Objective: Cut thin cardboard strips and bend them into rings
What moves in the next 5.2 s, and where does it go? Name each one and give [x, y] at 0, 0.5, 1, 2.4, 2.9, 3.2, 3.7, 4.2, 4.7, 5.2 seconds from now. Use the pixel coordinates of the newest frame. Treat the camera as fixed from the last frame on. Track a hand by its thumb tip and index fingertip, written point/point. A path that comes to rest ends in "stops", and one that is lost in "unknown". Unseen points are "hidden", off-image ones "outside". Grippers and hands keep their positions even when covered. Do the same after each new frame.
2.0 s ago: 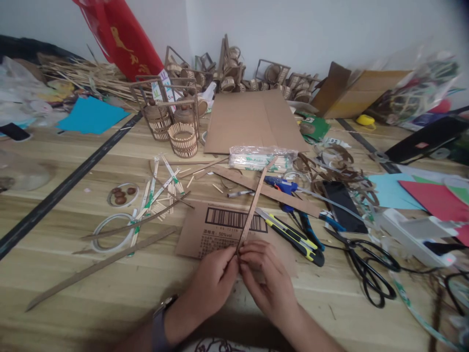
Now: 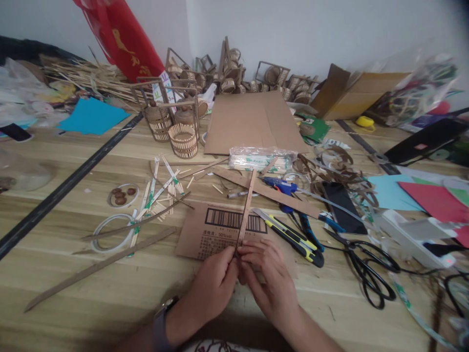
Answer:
thin brown cardboard strip: [245, 217] [247, 221] [245, 221] [246, 227] [243, 226] [246, 227] [246, 232] stops
left hand: [236, 258]/[239, 272] [237, 261]/[240, 274] [237, 257]/[241, 269] [243, 258]/[243, 276] [245, 259]/[245, 272] [243, 258]/[242, 276] [245, 264]/[244, 282] [241, 259]/[242, 275] [245, 265]/[243, 285] [243, 260]/[241, 277]
right hand: [246, 262]/[240, 263] [251, 261]/[246, 263] [245, 261]/[240, 260] [250, 259]/[246, 259] [249, 262]/[245, 263] [247, 262]/[242, 261] [255, 259]/[250, 261] [246, 262]/[242, 261] [257, 256]/[252, 257] [247, 263]/[243, 263]

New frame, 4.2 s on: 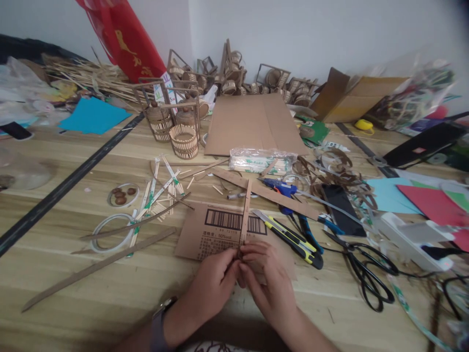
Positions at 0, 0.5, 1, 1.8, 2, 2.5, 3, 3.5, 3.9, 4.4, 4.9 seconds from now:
thin brown cardboard strip: [244, 231] [245, 236] [244, 234] [245, 237] [242, 237] [244, 238] [244, 242] [242, 239] [243, 241] stops
left hand: [241, 260]/[241, 276] [245, 266]/[242, 286] [243, 261]/[241, 279] [246, 263]/[244, 282] [244, 261]/[243, 276] [244, 262]/[242, 281] [247, 265]/[242, 284] [242, 262]/[241, 278] [243, 263]/[241, 282] [246, 264]/[241, 282] [242, 261]/[241, 278]
right hand: [246, 263]/[242, 262] [257, 257]/[252, 258] [247, 264]/[242, 264] [254, 260]/[248, 263] [250, 263]/[244, 266] [249, 260]/[245, 261] [256, 261]/[250, 263] [247, 263]/[241, 264] [252, 260]/[247, 262] [252, 263]/[248, 267] [247, 263]/[242, 262]

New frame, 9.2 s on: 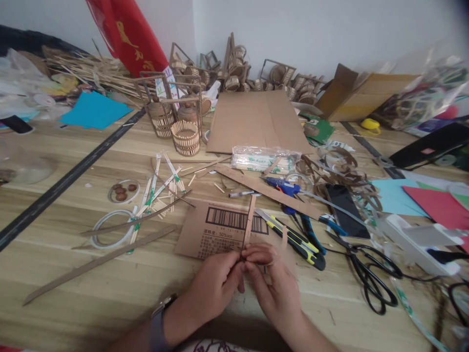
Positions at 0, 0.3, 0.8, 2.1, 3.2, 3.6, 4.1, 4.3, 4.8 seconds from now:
left hand: [245, 263]/[242, 282] [245, 264]/[241, 284] [247, 262]/[242, 278] [245, 264]/[239, 286] [243, 262]/[238, 280] [245, 264]/[238, 284] [244, 262]/[240, 276] [241, 260]/[239, 275] [241, 259]/[242, 271]
right hand: [250, 261]/[247, 264] [253, 259]/[251, 264] [252, 262]/[250, 266] [258, 255]/[254, 259] [254, 257]/[250, 261] [258, 256]/[253, 259] [253, 260]/[248, 262] [248, 260]/[245, 261] [249, 259]/[246, 260]

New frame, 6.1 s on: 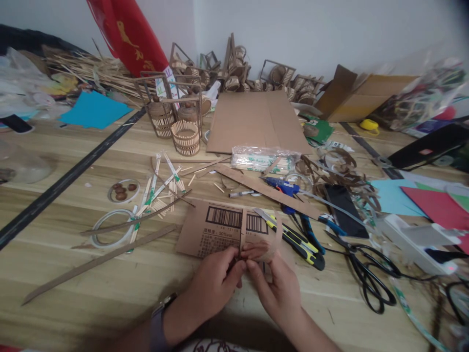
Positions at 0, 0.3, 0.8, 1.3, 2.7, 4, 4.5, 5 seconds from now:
left hand: [245, 261]/[241, 273] [241, 260]/[241, 271] [243, 262]/[242, 276] [242, 263]/[241, 277] [241, 259]/[239, 274] [241, 261]/[238, 277] [241, 262]/[237, 279] [243, 265]/[238, 284]
right hand: [250, 259]/[245, 261] [246, 260]/[242, 260] [250, 258]/[247, 262] [255, 255]/[251, 258] [250, 256]/[246, 257] [250, 255]/[246, 256] [253, 253]/[248, 254] [260, 253]/[254, 255]

